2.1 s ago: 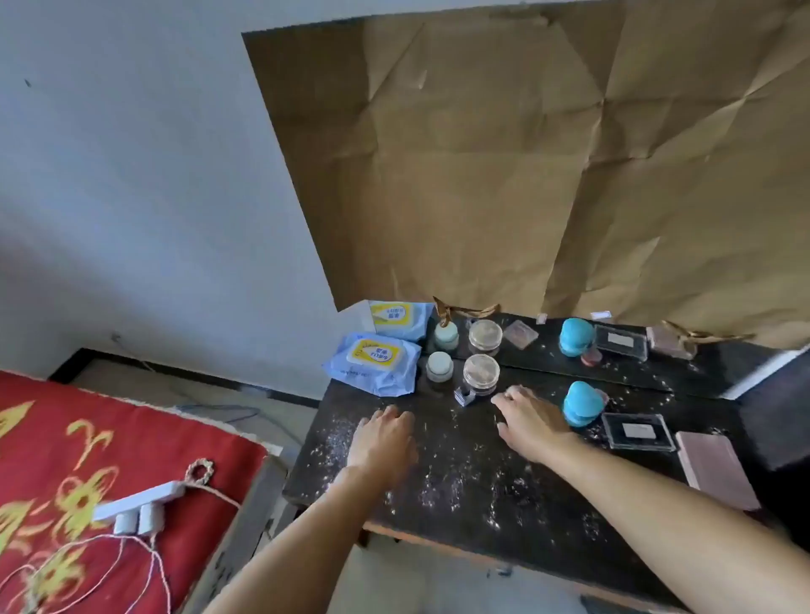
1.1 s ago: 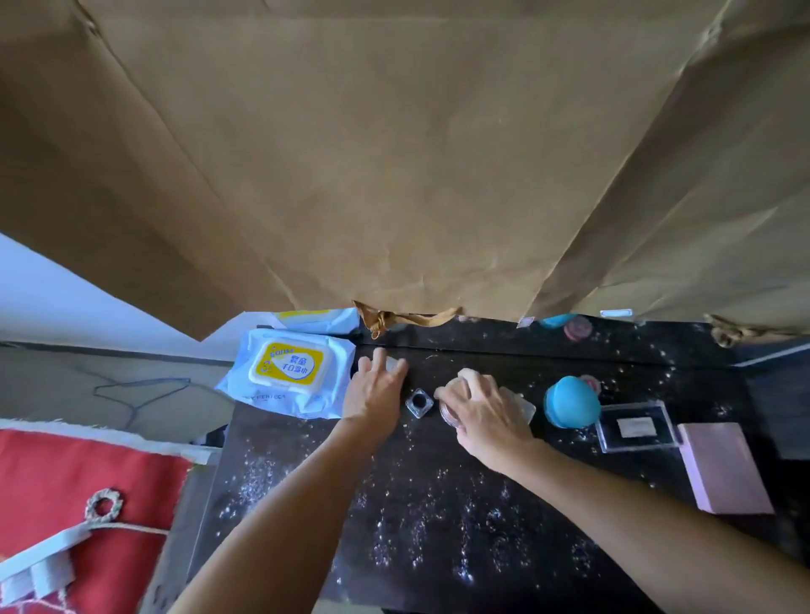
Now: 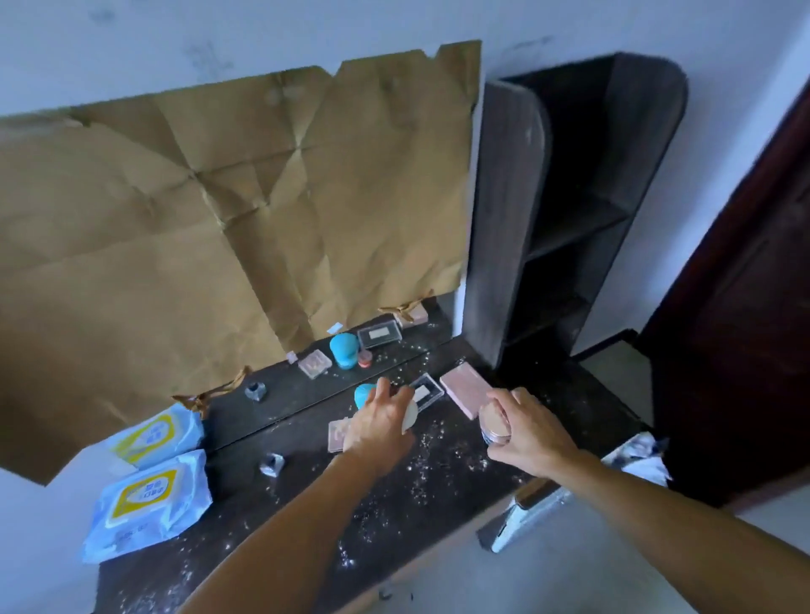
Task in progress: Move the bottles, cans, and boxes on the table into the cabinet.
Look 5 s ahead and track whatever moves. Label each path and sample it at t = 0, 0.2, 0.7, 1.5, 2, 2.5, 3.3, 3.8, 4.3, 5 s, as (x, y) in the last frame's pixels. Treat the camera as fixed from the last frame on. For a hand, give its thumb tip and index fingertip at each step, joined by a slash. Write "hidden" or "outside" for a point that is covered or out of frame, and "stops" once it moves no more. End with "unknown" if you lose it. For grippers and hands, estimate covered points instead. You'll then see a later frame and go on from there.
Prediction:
clear round powder jar: (495, 423) (577, 400) (631, 343) (547, 283) (554, 274) stops
small white-lidded jar: (408, 414) (485, 385) (567, 361) (539, 334) (565, 300) (570, 291) stops
small square glass bottle: (271, 465) (271, 465) (271, 465) (271, 465) (271, 465) (271, 465) (271, 465) (271, 465) (271, 465) (289, 446)
turquoise jar: (364, 396) (364, 396) (364, 396) (364, 396) (364, 396) (364, 396) (364, 396) (364, 396) (367, 403) (379, 423)
left hand: (410, 430)/(410, 390) (487, 401)/(487, 367) (572, 371)/(567, 343) (546, 341)/(533, 318) (566, 308)/(557, 284) (571, 302)/(562, 281) (441, 502)/(427, 494) (342, 551)/(333, 548) (280, 484)/(274, 464) (285, 452)/(289, 437)
right hand: (494, 448)/(490, 398) (576, 426)/(568, 377) (628, 362)/(619, 323) (552, 291)/(545, 270) (623, 315)/(607, 302) (637, 325)/(624, 319) (485, 429)/(464, 422) (401, 446)/(383, 437) (370, 420)/(353, 387) (371, 446)/(370, 399)

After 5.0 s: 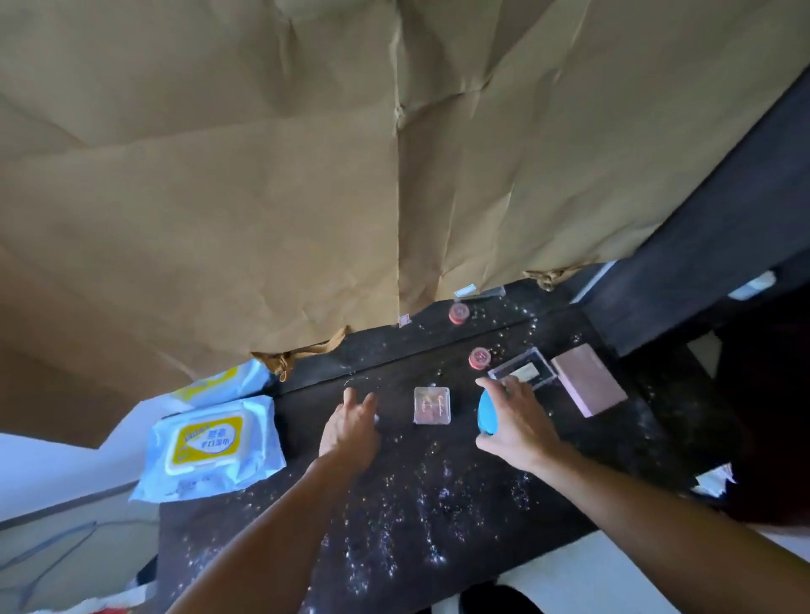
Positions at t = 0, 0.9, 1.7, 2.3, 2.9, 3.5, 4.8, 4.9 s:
small square glass bottle: (375, 417) (770, 434) (733, 274) (757, 262) hidden hidden hidden hidden
turquoise jar: (489, 411) outside outside (773, 307) (714, 281) (721, 283) stops
left hand: (370, 422)/(372, 402) (741, 434)/(748, 409) (708, 285)/(695, 268) (707, 344)/(697, 325) (712, 357)/(688, 331) (655, 439)/(629, 419) (451, 404)/(429, 387) (448, 406)/(429, 385)
right hand: (477, 439)/(479, 380) outside outside (786, 329)/(768, 280) (722, 302)/(705, 260) (714, 380)/(695, 366) (477, 366)/(470, 355) (478, 366)/(470, 355)

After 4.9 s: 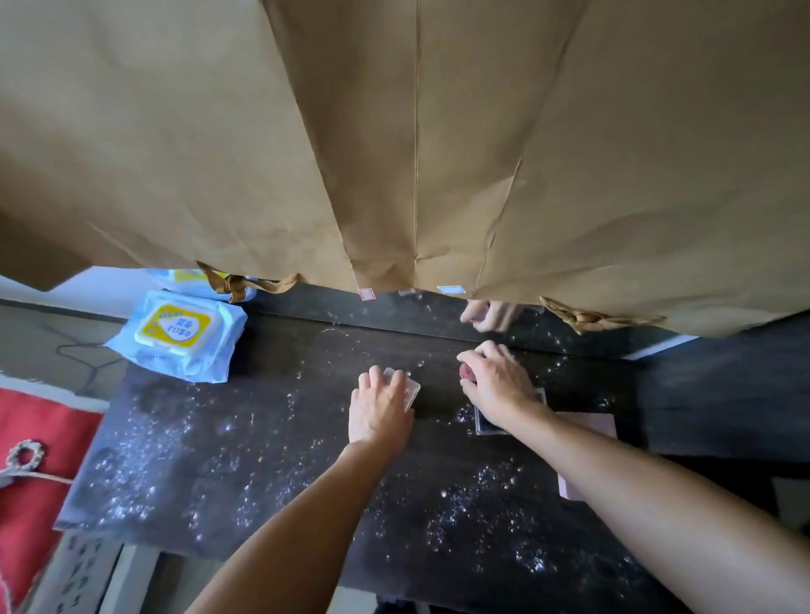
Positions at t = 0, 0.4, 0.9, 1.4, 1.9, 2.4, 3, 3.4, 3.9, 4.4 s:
small square clear pink case: (401, 389) (390, 428) (517, 531) outside outside outside outside stops
small round red pot: (467, 372) (499, 405) (672, 567) outside outside outside outside stops
left hand: (407, 403)/(399, 372) (396, 454)/(387, 405) (525, 578)/(527, 494) outside outside outside outside outside (492, 519)/(496, 485) (500, 441)/(499, 401)
right hand: (464, 379)/(462, 362) (500, 425)/(498, 406) (655, 593)/(669, 565) outside outside outside outside outside (651, 563)/(665, 532) (553, 478)/(605, 422)

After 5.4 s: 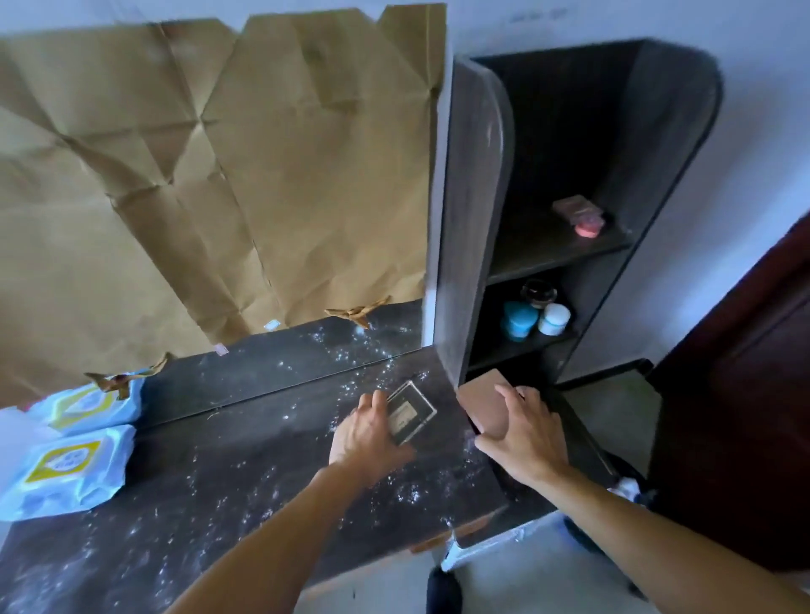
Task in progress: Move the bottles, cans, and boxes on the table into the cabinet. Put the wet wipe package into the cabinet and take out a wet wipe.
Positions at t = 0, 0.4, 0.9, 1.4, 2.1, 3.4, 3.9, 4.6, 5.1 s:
clear rectangular case with label: (404, 414) (521, 321) (533, 240) (529, 243) (511, 232) hidden hidden hidden hidden
flat pink box: (487, 401) (593, 319) (631, 243) (579, 233) (547, 221) hidden hidden hidden hidden
blue wet wipe package: (63, 471) (63, 471) (63, 471) (63, 471) (63, 471) (63, 471) (63, 471) (73, 465) (80, 483)
left hand: (412, 447)/(387, 396) (536, 358)/(506, 303) (555, 252)/(528, 239) (549, 268)/(523, 259) (512, 272)/(510, 238) outside outside (22, 480)/(22, 470) (38, 486)/(36, 462)
right hand: (476, 437)/(497, 388) (582, 358)/(617, 309) (637, 278)/(651, 227) (589, 252)/(583, 217) (553, 248)/(547, 217) (205, 513)/(204, 496) (106, 481)/(118, 462) (83, 448)/(110, 453) (105, 469)/(146, 464)

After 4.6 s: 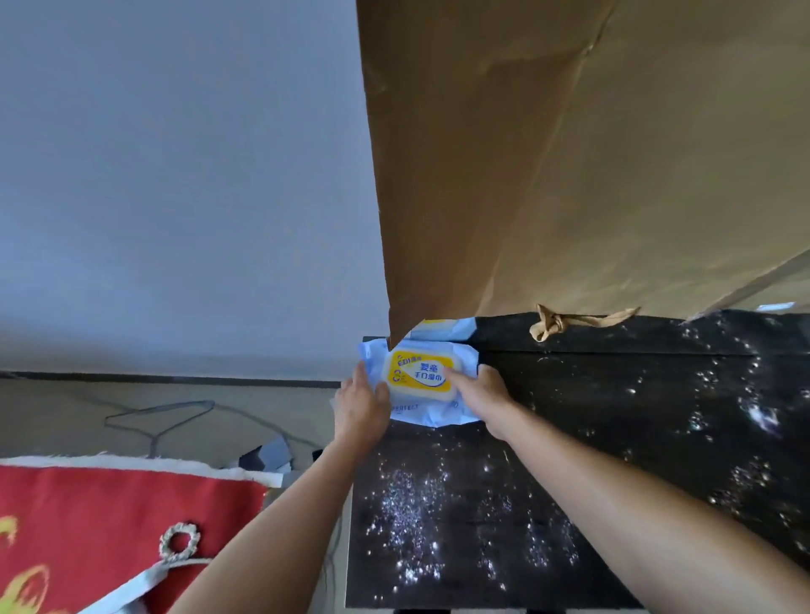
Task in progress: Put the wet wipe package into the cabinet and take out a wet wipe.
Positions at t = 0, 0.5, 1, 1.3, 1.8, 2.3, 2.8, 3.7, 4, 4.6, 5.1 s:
blue wet wipe package: (420, 380) (503, 433) outside outside outside outside outside outside outside outside outside
left hand: (379, 382)/(363, 364) (482, 432)/(454, 393) outside outside outside outside outside outside outside outside outside
right hand: (440, 368)/(458, 380) (538, 431)/(565, 433) outside outside outside outside outside outside outside outside outside

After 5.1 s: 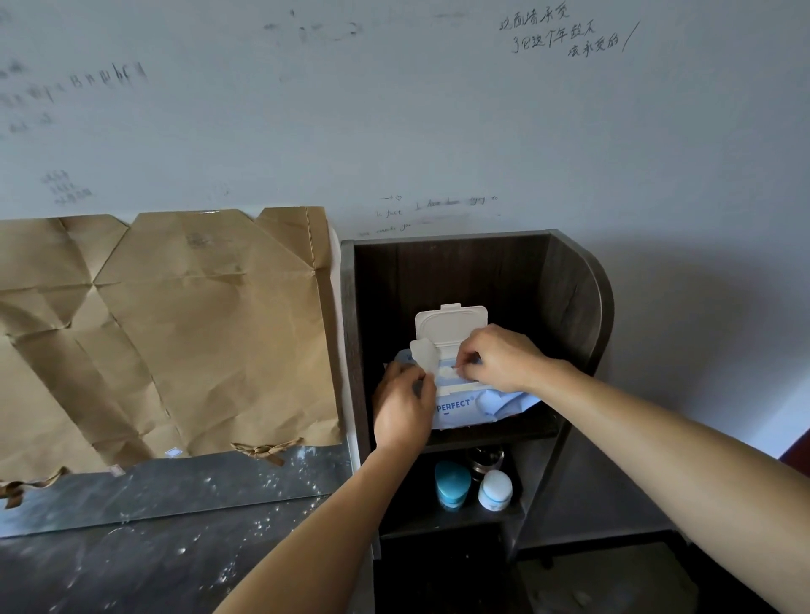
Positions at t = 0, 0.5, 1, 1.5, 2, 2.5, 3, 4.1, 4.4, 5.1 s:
blue wet wipe package: (462, 389) (467, 387) (477, 394) (468, 399) (476, 408) stops
white wet wipe: (463, 367) (475, 336) (449, 354) (443, 358) (463, 367) (457, 377) (470, 346) (464, 356) (458, 348) (528, 415)
left hand: (426, 376)/(424, 388) (429, 372)/(422, 365) (441, 372)/(434, 366) (429, 380)/(414, 345) (439, 344)/(437, 358) (429, 358)/(425, 371) (437, 355)/(432, 357) (453, 355)/(443, 358) (431, 375)/(425, 374) (450, 341)/(451, 338)
right hand: (458, 366)/(460, 368) (489, 309)/(479, 314) (484, 355)/(479, 346) (454, 352)/(466, 340) (469, 350)/(472, 347) (479, 355)/(475, 361) (525, 298)/(516, 297) (522, 296)/(515, 293) (535, 260)/(525, 259) (456, 390)/(463, 358)

